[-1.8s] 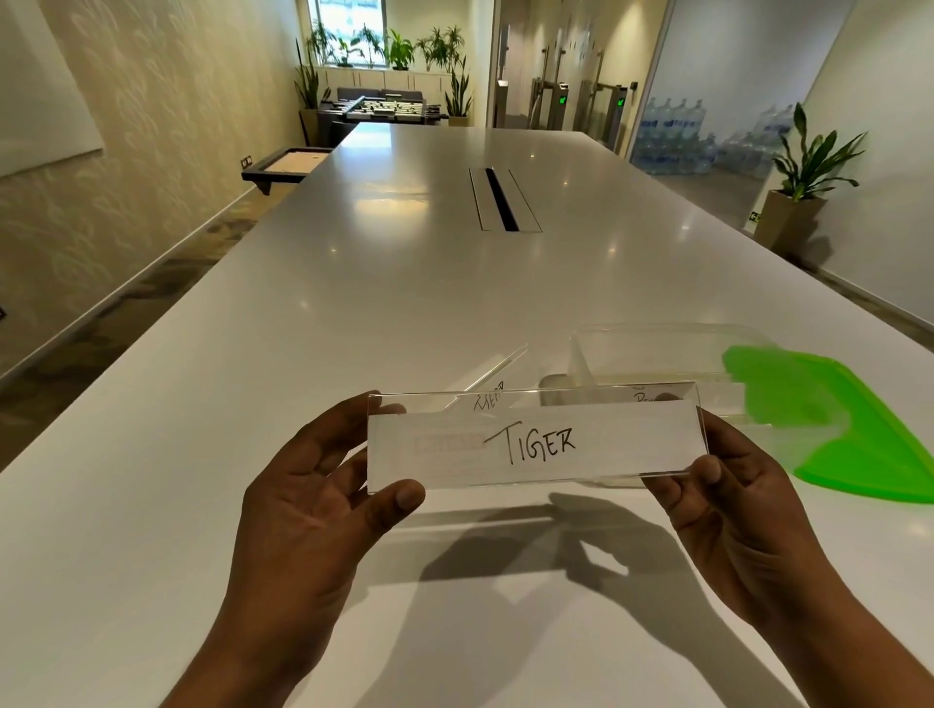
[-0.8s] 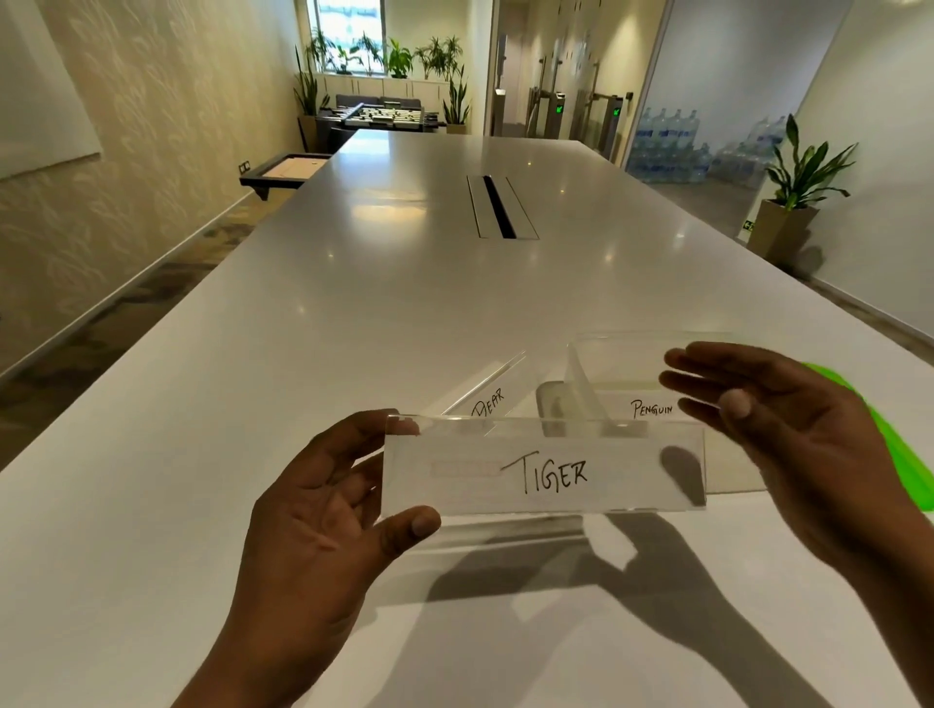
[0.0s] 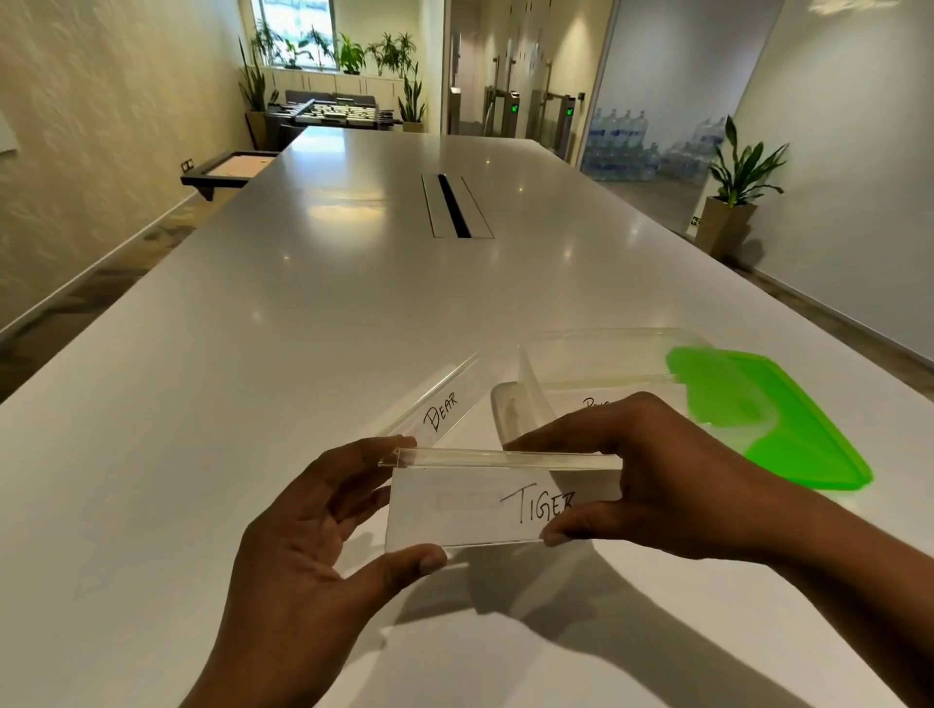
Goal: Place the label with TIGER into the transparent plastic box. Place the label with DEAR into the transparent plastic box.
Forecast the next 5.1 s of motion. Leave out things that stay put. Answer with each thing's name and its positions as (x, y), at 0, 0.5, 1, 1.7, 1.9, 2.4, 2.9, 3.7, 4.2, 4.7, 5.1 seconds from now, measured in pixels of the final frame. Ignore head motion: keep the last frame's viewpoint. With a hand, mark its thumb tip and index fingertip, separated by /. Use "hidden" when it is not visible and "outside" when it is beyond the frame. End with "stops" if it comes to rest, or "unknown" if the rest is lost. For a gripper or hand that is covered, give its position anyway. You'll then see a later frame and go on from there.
clear label holder marked TIGER: (534, 499) (566, 445) (634, 364) (625, 422) (617, 424) (619, 437) (631, 452) stops
left hand: (452, 580)/(399, 443) (456, 575)/(409, 432) (451, 590)/(425, 544) (446, 606)/(427, 538) (448, 602)/(428, 539) (450, 599)/(429, 539) (451, 598)/(428, 550) (445, 604)/(420, 512) (453, 636)/(427, 519) (415, 447)/(389, 402) (411, 434)/(384, 414)
right hand: (542, 527)/(504, 441) (576, 460)/(546, 394) (648, 378)/(631, 338) (630, 426)/(608, 400) (628, 429)/(602, 406) (630, 433)/(607, 411) (604, 400)/(592, 366) (466, 589)/(473, 501) (457, 585)/(470, 508) (461, 594)/(469, 509) (465, 586)/(465, 501)

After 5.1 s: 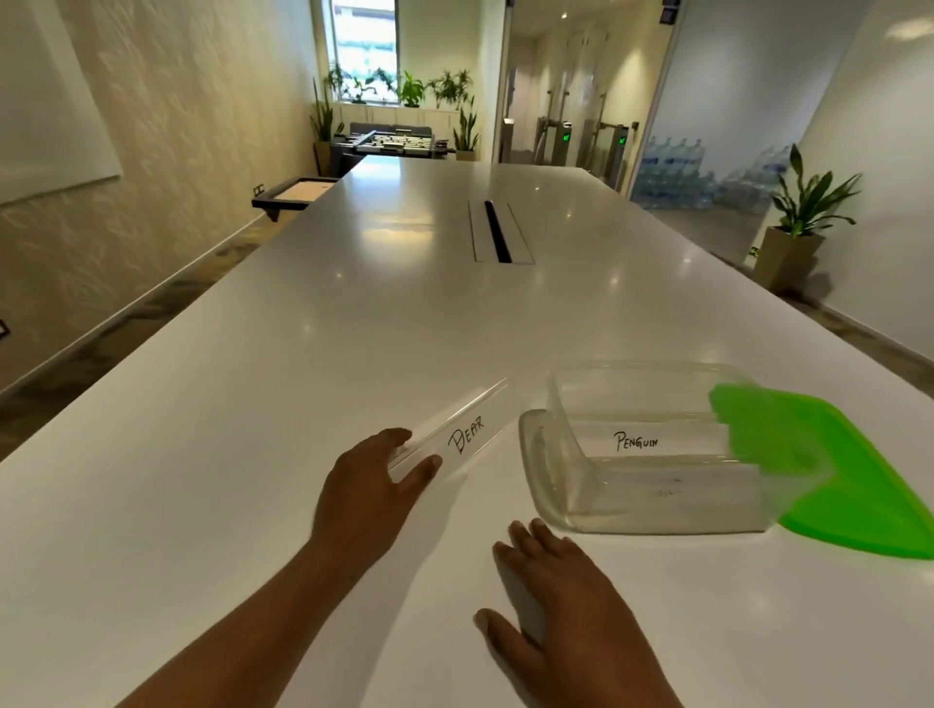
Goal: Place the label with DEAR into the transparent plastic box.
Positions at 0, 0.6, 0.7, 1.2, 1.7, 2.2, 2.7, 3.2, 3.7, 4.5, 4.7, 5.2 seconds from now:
clear label holder marked DEAR: (452, 436) (416, 437) (396, 435) (356, 523) (416, 588) (446, 554) (452, 539) (458, 541) (462, 552) (587, 544) (607, 509) (657, 384)
left hand: (434, 455)/(410, 433) (385, 451)/(378, 437) (362, 451)/(355, 437) (284, 552)/(284, 511) (315, 604)/(319, 525) (323, 598)/(329, 514) (324, 610)/(310, 498) (330, 604)/(323, 497) (348, 630)/(334, 510) (497, 622)/(464, 452) (461, 527)/(452, 448) (446, 543)/(419, 477)
right hand: (475, 619)/(483, 529) (475, 620)/(485, 532) (473, 620)/(484, 535) (491, 618)/(493, 549) (523, 609)/(502, 533) (554, 590)/(543, 526) (590, 570)/(555, 498) (585, 575)/(562, 499) (636, 546)/(577, 468) (607, 567)/(594, 505) (633, 538)/(619, 471) (673, 402)/(667, 353)

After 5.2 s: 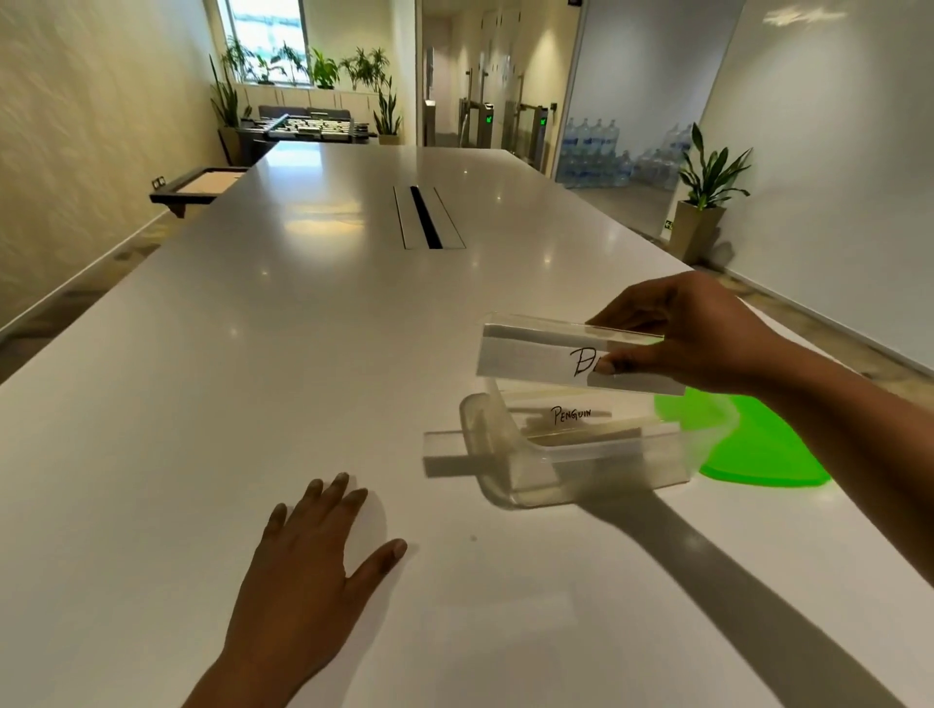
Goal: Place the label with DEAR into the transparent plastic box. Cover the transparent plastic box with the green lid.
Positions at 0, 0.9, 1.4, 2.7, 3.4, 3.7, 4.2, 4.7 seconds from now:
clear label holder marked DEAR: (584, 358) (586, 384) (582, 401) stops
left hand: (392, 540)/(362, 476) (396, 538)/(363, 476) (396, 541)/(363, 478) (396, 538)/(361, 479) (394, 540)/(360, 483) (397, 538)/(359, 480) (400, 538)/(361, 480) (435, 529)/(409, 468)
right hand: (599, 374)/(590, 327) (592, 394)/(580, 364) (583, 404)/(571, 378) (515, 454)/(514, 445) (456, 599)/(450, 522) (459, 596)/(450, 520) (468, 595)/(455, 514) (529, 531)/(516, 488)

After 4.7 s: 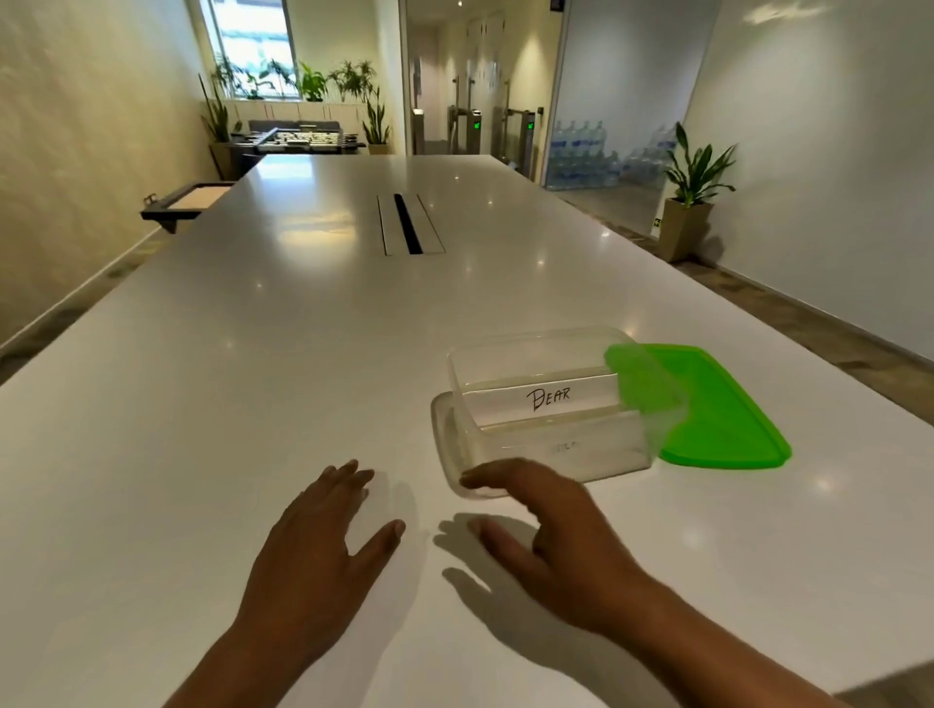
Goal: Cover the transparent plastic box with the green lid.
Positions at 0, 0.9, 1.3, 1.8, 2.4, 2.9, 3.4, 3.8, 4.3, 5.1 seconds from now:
green plastic lid: (698, 404) (701, 393) (708, 398) (726, 364) (652, 232) (588, 293) (580, 322) (585, 350) (576, 347) (568, 373)
left hand: (396, 519)/(373, 463) (419, 472)/(406, 448) (419, 474)/(405, 450) (427, 481)/(409, 452) (441, 356)/(423, 314) (420, 303)/(416, 251) (433, 302)/(416, 265) (446, 306)/(422, 288) (469, 334)/(456, 311) (474, 364)/(451, 347)
right hand: (475, 514)/(464, 475) (668, 447)/(671, 434) (680, 470)/(677, 461) (741, 420)/(736, 411) (723, 325)/(715, 312) (768, 276)/(750, 254) (723, 279)/(708, 241) (690, 319)/(692, 292) (666, 317)/(659, 313) (643, 352)/(642, 339)

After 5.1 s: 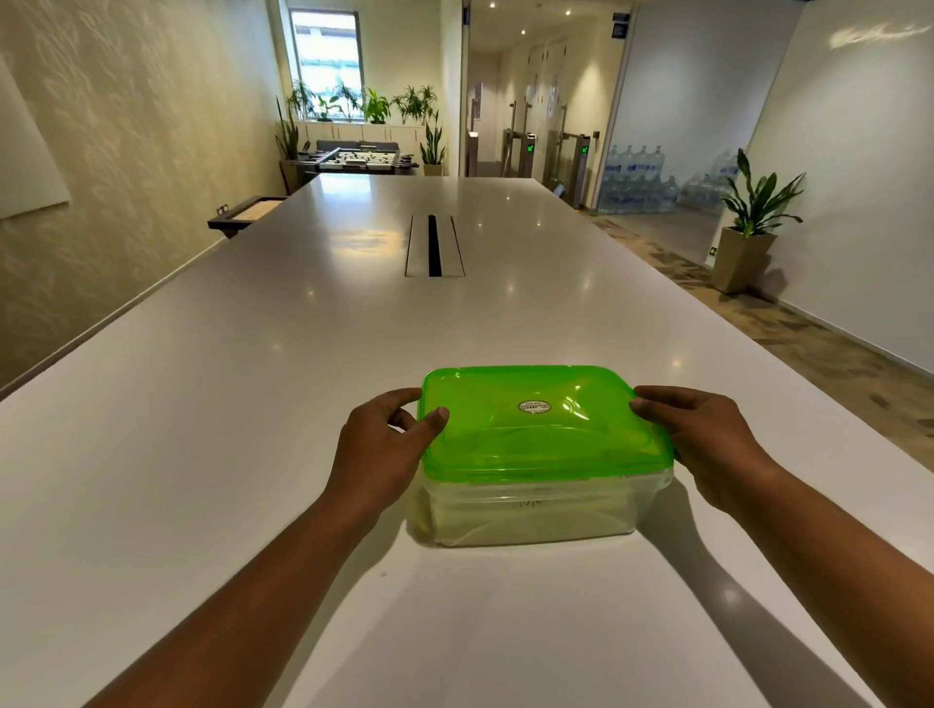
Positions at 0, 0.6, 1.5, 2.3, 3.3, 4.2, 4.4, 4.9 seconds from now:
left hand: (440, 402)/(422, 382) (432, 414)/(421, 398) (437, 437)/(418, 416) (445, 434)/(424, 405) (436, 438)/(415, 405) (463, 379)/(443, 372) (469, 369)/(442, 355) (483, 376)/(449, 377)
right hand: (630, 404)/(633, 389) (636, 410)/(636, 398) (652, 418)/(647, 402) (650, 420)/(634, 407) (649, 425)/(627, 408) (607, 391)/(618, 406) (612, 393)/(620, 408) (619, 394)/(629, 407)

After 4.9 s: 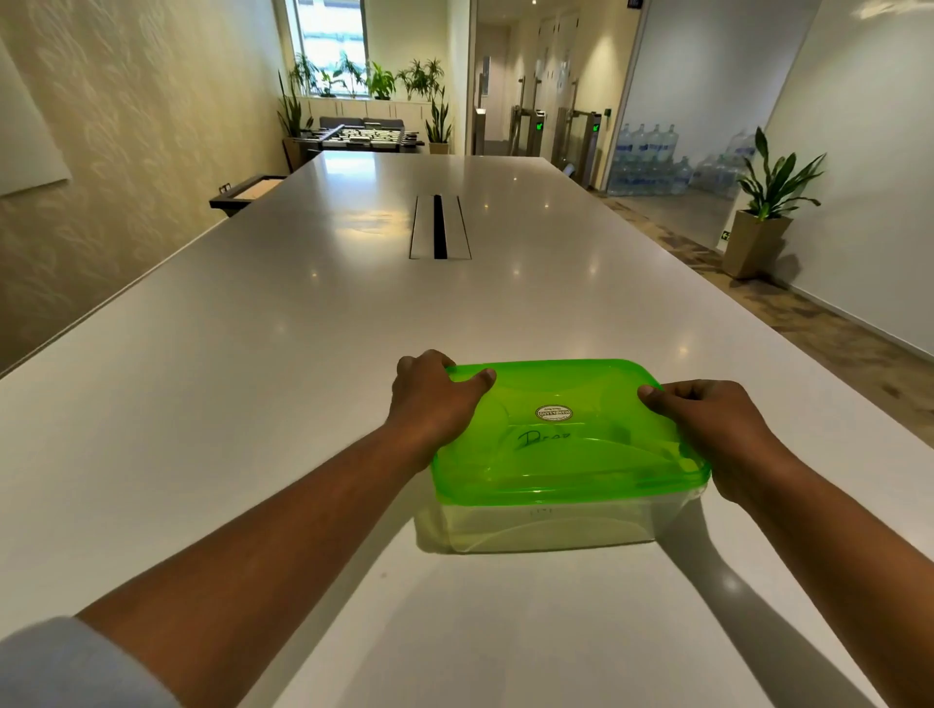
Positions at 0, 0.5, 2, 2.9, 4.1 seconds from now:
clear label holder marked DEAR: (544, 438) (544, 438) (544, 438) (544, 438) (524, 441)
left hand: (491, 367)/(455, 367) (514, 350)/(469, 356) (470, 347)/(437, 354) (433, 372)/(426, 406) (455, 421)/(449, 423)
right hand: (637, 387)/(646, 401) (638, 387)/(646, 404) (671, 412)/(692, 460) (626, 348)/(634, 392) (675, 411)/(681, 457)

